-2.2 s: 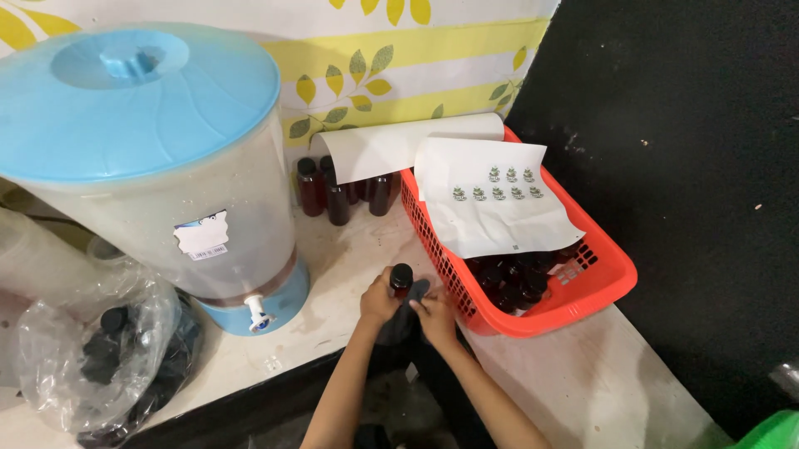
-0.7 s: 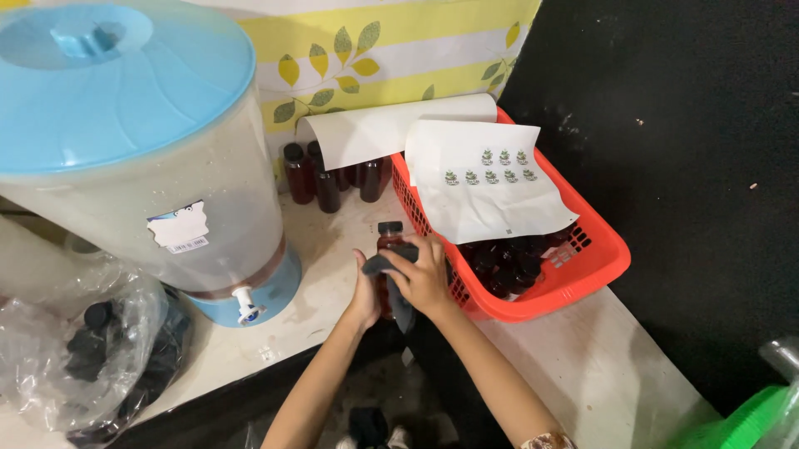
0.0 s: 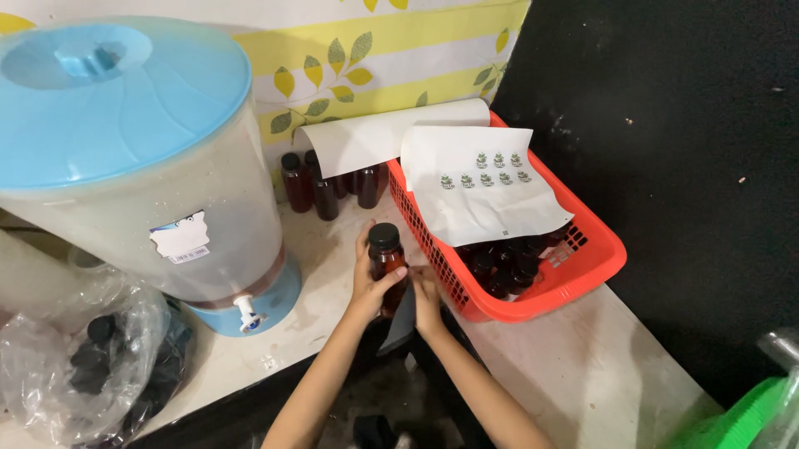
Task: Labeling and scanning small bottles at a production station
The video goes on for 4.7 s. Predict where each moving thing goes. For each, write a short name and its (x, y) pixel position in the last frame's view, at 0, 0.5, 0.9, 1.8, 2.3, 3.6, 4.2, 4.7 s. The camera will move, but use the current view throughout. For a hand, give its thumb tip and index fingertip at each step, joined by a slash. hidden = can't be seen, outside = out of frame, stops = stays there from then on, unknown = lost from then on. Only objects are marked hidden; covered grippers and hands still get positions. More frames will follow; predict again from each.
small bottle of red liquid with black cap: (388, 266) (395, 259) (419, 258) (398, 261) (402, 254) (395, 263) (361, 245) (378, 256)
dark gray cloth: (401, 321) (413, 308) (402, 316) (409, 272) (414, 322) (391, 334) (527, 238) (544, 267)
left hand: (407, 271)/(391, 231) (418, 269)/(378, 233) (436, 276)/(412, 243) (391, 243)/(397, 238) (418, 264)/(405, 233) (391, 270)/(389, 243) (385, 250)/(356, 233) (394, 266)/(373, 243)
right hand: (415, 269)/(400, 270) (415, 270)/(410, 264) (410, 265)/(401, 264) (395, 254)/(394, 236) (422, 256)/(427, 249) (401, 275)/(385, 285) (549, 220)/(550, 217) (511, 223)/(521, 201)

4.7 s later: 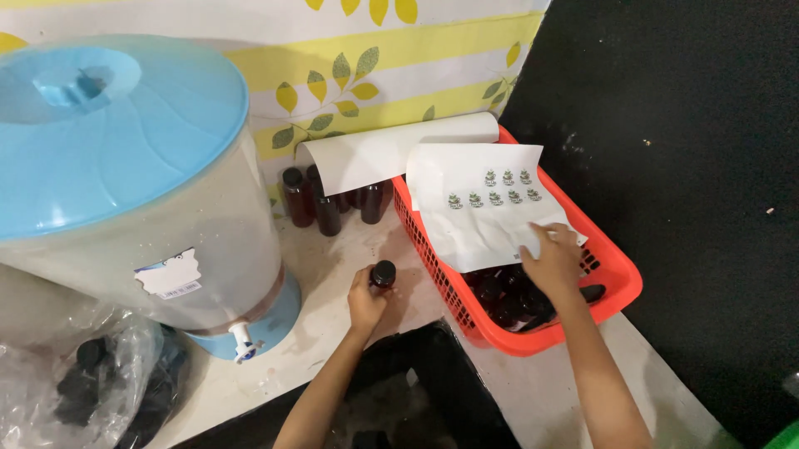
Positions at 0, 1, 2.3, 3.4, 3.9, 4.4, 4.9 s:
white sticker sheet: (488, 206) (495, 243) (493, 252) stops
white label with green logo: (454, 201) (454, 201) (454, 201) (454, 201) (459, 262) stops
left hand: (396, 291)/(374, 266) (439, 262)/(430, 235) (456, 245)/(437, 254) (444, 262)/(434, 260) stops
right hand: (520, 249)/(531, 226) (449, 327)/(458, 324) (448, 266)/(452, 249) (448, 268)/(448, 266) (449, 263)/(450, 265) stops

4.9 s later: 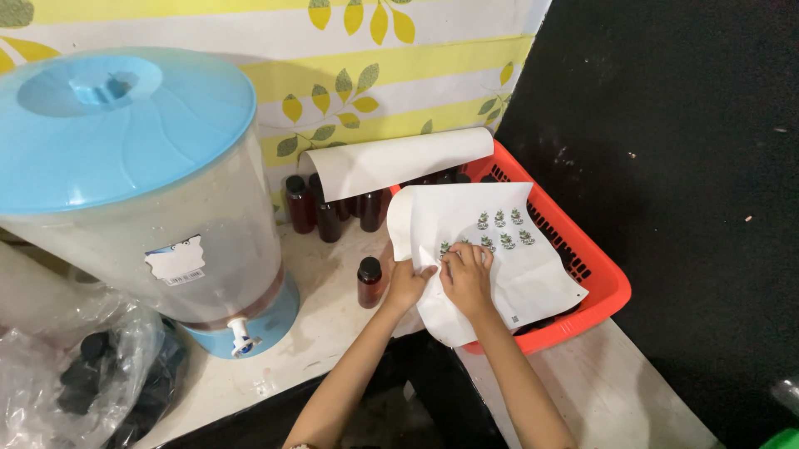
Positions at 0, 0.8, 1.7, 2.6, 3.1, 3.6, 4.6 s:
small bottle of red liquid with black cap: (370, 283) (370, 283) (370, 283) (370, 283) (368, 283) (364, 287) (400, 293)
white sticker sheet: (482, 258) (469, 251) (472, 210) stops
white label with green logo: (446, 249) (504, 251) (444, 257) (429, 268) (443, 261) (433, 264) (401, 302)
left hand: (438, 264)/(431, 260) (409, 263)/(406, 255) (435, 244)/(440, 251) (419, 273)/(418, 265) (376, 298)/(347, 271) (371, 284)/(359, 275) (389, 267)/(403, 271)
right hand: (445, 264)/(446, 263) (506, 249)/(508, 250) (438, 264)/(437, 261) (446, 261)/(447, 262) (455, 256)/(456, 254) (446, 260)/(451, 260) (409, 289)/(417, 291)

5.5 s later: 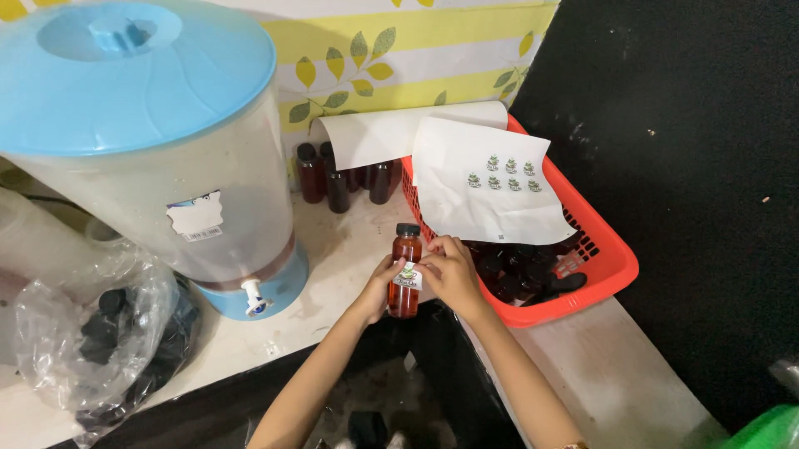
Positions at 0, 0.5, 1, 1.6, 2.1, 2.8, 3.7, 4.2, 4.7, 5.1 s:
small bottle of red liquid with black cap: (404, 271) (405, 275) (399, 275) (406, 278) (404, 278) (408, 279) (408, 275) (381, 281) (375, 284) (356, 277)
white sticker sheet: (487, 183) (487, 183) (487, 183) (487, 183) (487, 183) (487, 183) (487, 183) (486, 172) (483, 161) (490, 170)
white label with green logo: (408, 276) (410, 280) (408, 292) (408, 288) (408, 290) (409, 287) (406, 283) (382, 288) (376, 290) (357, 281)
left hand: (405, 257)/(407, 254) (406, 260)/(409, 256) (386, 247)/(399, 254) (403, 260)/(410, 259) (410, 274)/(409, 262) (411, 280)/(412, 261) (407, 265)/(409, 254) (366, 267)/(383, 272) (360, 270)/(373, 274) (343, 264)/(352, 269)
right hand: (416, 268)/(423, 269) (414, 271)/(422, 271) (415, 284)/(422, 283) (415, 280)/(419, 278) (415, 280)/(421, 278) (413, 283)/(407, 286) (419, 270)/(412, 275) (461, 230)/(464, 213) (503, 208)/(510, 178) (514, 232)/(513, 214)

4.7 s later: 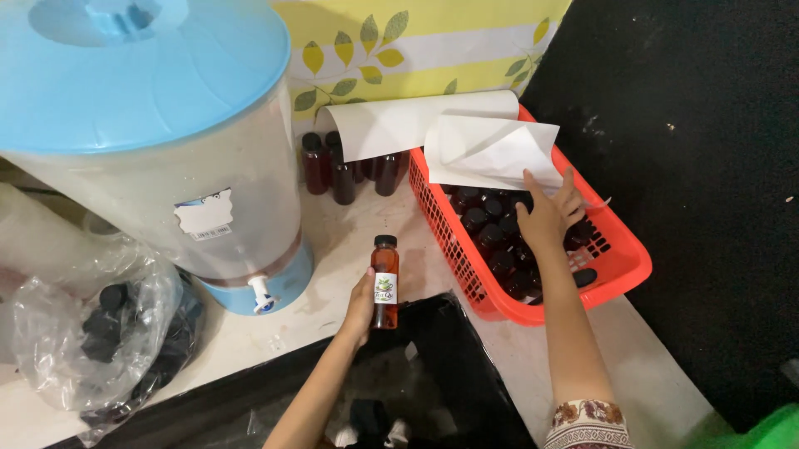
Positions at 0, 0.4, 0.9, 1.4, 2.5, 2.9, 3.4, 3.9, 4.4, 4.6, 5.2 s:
small bottle of red liquid with black cap: (385, 282) (365, 274) (352, 268) (357, 274) (390, 272) (390, 278) (385, 283) (388, 294) (411, 282) (415, 265) (411, 282)
dark gray cloth: (579, 279) (579, 279) (579, 279) (579, 279) (560, 285) (557, 280) (558, 280) (575, 261) (544, 223) (441, 272) (443, 306)
white sticker sheet: (497, 156) (504, 165) (533, 139) (475, 137) (463, 168) stops
white label with green logo: (386, 288) (366, 278) (354, 271) (359, 277) (389, 278) (389, 283) (384, 288) (387, 299) (410, 289) stops
left hand: (371, 268)/(382, 272) (352, 261)/(359, 265) (340, 257)/(349, 259) (346, 263)/(353, 266) (393, 262)/(386, 260) (393, 272)/(398, 271) (389, 277)/(392, 275) (392, 287)/(394, 288) (415, 274)/(411, 263) (427, 259)/(425, 249) (428, 283)/(417, 260)
right hand: (518, 206)/(526, 174) (527, 230)/(526, 212) (583, 198)/(612, 167) (474, 239)/(459, 218) (562, 269)/(569, 270) (567, 269)/(576, 261) (563, 262)/(579, 254) (583, 249)/(593, 244) (560, 204)/(568, 198) (450, 268)/(457, 261) (436, 272)/(447, 271)

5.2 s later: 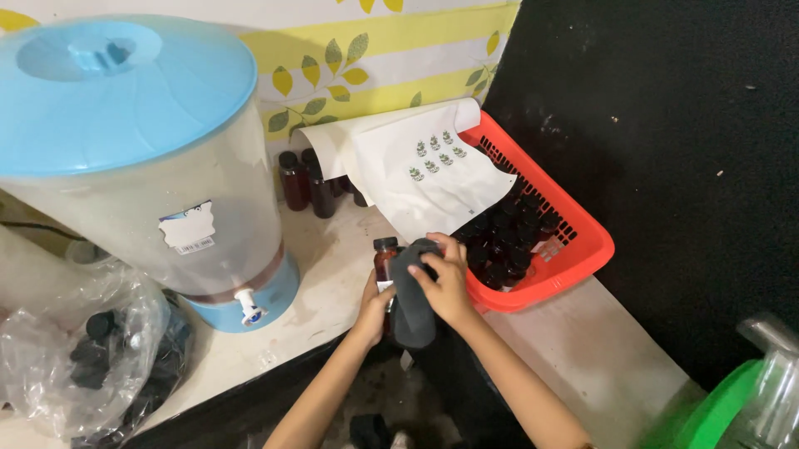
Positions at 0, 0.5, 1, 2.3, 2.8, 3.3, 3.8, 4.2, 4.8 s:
small bottle of red liquid with black cap: (388, 281) (379, 287) (385, 267) (395, 250) (404, 270) (396, 269) (404, 286) (398, 264) (380, 268)
dark gray cloth: (413, 294) (398, 316) (399, 304) (414, 301) (428, 271) (408, 322) (427, 297) (423, 296) (393, 279)
white label with green logo: (386, 291) (385, 280) (384, 268) (393, 262) hidden hidden hidden hidden hidden
left hand: (404, 280)/(393, 261) (360, 263)/(383, 266) (350, 254)/(380, 242) (384, 228)/(382, 227) (410, 254)/(415, 250) (401, 252)/(405, 248) (418, 272)/(412, 253) (413, 278)/(395, 246) (385, 271)/(377, 251)
right hand: (410, 269)/(420, 267) (381, 304)/(391, 280) (384, 295)/(386, 276) (395, 289)/(399, 279) (422, 234)/(427, 237) (402, 299)/(406, 289) (424, 256)/(435, 265) (427, 270)/(435, 278) (383, 259)/(387, 250)

